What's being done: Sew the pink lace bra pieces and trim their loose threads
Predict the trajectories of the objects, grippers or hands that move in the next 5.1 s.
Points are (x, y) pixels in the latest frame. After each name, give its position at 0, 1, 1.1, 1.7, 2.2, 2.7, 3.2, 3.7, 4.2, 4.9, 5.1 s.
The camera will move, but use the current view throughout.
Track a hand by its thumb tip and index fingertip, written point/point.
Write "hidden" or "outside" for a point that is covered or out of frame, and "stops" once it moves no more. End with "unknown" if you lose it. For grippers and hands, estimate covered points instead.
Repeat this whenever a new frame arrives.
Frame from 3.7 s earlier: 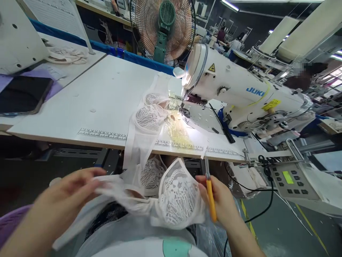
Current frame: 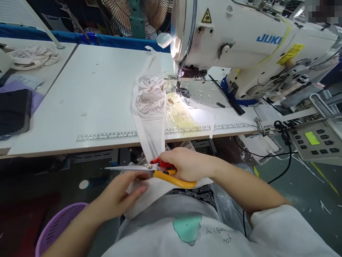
scissors with orange and red handles: (156, 170) (153, 155) (152, 155) (151, 159) (179, 179) (171, 176) (180, 169) (193, 169) (214, 156) (189, 175) (192, 177)
pale pink lace bra: (150, 193) (160, 185) (160, 185) (160, 188) (149, 187) (150, 186) (158, 183) (175, 179) (172, 176) (167, 180) (166, 178)
left hand: (142, 187)/(150, 175) (163, 171)/(154, 173) (163, 171)/(154, 173) (168, 170)/(163, 169) (153, 165)/(150, 171) (156, 165)/(151, 174) (158, 167)/(156, 174) (169, 175)/(173, 177) (161, 173)/(162, 179) (140, 175)/(148, 173) (144, 174)/(145, 170)
right hand: (163, 179)/(169, 173) (166, 161)/(172, 158) (165, 161)/(172, 158) (164, 167)/(170, 160) (177, 201)/(190, 187) (168, 197)/(181, 186) (170, 187)/(185, 178) (186, 175)/(190, 170) (208, 159)/(208, 151) (186, 179)/(193, 176) (189, 184)/(195, 180)

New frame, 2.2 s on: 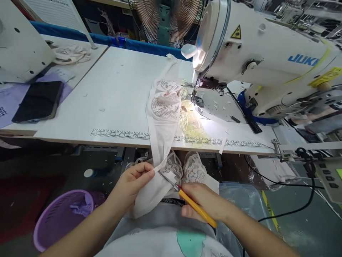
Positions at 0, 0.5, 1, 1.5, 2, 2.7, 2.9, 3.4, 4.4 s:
scissors with orange and red handles: (182, 191) (174, 186) (184, 181) (198, 185) (222, 174) (193, 188) (195, 192) (218, 183) (209, 194)
pale pink lace bra: (151, 194) (152, 194) (160, 192) (176, 192) (174, 187) (168, 191) (167, 189) (188, 194) (184, 195)
left hand: (158, 172)/(154, 177) (161, 173)/(154, 181) (163, 175)/(160, 182) (172, 185)/(176, 187) (164, 181)/(164, 187) (143, 179)/(151, 178) (148, 179)/(149, 174) (189, 189)/(200, 169) (195, 178)/(185, 183)
right hand: (176, 216)/(191, 203) (167, 208)/(182, 199) (171, 198)/(187, 191) (190, 189)/(195, 185) (215, 175)/(217, 168) (188, 192)/(197, 191) (191, 198)/(199, 196) (196, 194)/(203, 188) (211, 218)/(218, 203)

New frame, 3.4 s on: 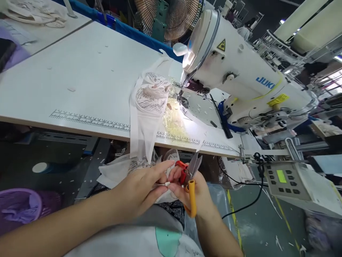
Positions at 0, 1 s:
scissors with orange and red handles: (190, 178) (181, 190)
left hand: (162, 185)/(175, 164) (169, 174)/(159, 179)
right hand: (168, 189)/(175, 183) (179, 212)/(188, 199)

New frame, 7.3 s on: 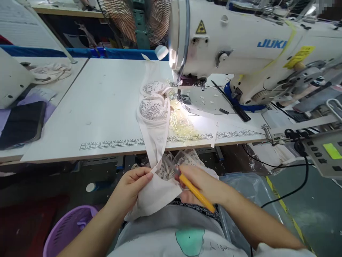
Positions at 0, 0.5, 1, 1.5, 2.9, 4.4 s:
scissors with orange and red handles: (182, 178) (170, 188) (182, 181) (190, 184) (196, 194) (196, 190)
pale pink lace bra: (152, 196) (146, 202) (153, 198) (175, 197) (164, 196) (166, 210)
left hand: (156, 176)/(157, 178) (155, 178)/(153, 188) (157, 182)/(159, 187) (166, 191)/(168, 187) (157, 184)/(161, 171) (180, 181)/(174, 187)
right hand: (173, 198)/(185, 182) (165, 210)/(181, 200) (172, 195)/(185, 190) (184, 189)/(187, 183) (190, 199)/(200, 197) (193, 213)/(206, 198)

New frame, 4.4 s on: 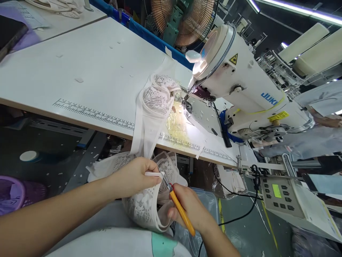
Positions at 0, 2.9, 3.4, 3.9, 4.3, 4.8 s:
scissors with orange and red handles: (173, 193) hidden (176, 172) (108, 220) (161, 159) (136, 162)
pale pink lace bra: (147, 203) (166, 193) stops
pale pink lace bra: (158, 96) hidden (120, 175) (86, 204) (70, 211) (109, 194)

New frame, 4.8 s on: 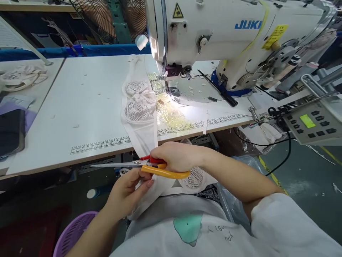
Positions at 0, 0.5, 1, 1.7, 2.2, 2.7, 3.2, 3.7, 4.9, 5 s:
scissors with orange and red handles: (144, 166) (143, 158) (142, 161) (175, 185) (162, 183) (177, 172) (199, 154) (177, 173) (193, 154) (194, 152)
pale pink lace bra: (147, 196) (152, 192) (154, 191) (148, 193) (145, 194) (162, 188) (160, 179) (160, 187) (179, 186) (181, 185)
left hand: (151, 181)/(150, 181) (153, 173)/(148, 177) (156, 169)/(153, 169) (147, 172)/(146, 182) (146, 172)/(142, 185) (163, 181)/(164, 176) (150, 176)/(150, 182) (148, 183)/(156, 184) (175, 172)/(177, 157) (177, 173)/(178, 165)
right hand: (158, 171)/(163, 167) (159, 163)/(163, 159) (157, 165)/(162, 161) (173, 204)/(184, 195) (160, 202)/(173, 191) (171, 180)/(178, 174) (197, 158)/(199, 157) (176, 182)/(182, 177) (177, 167)/(182, 163) (177, 166)/(182, 162)

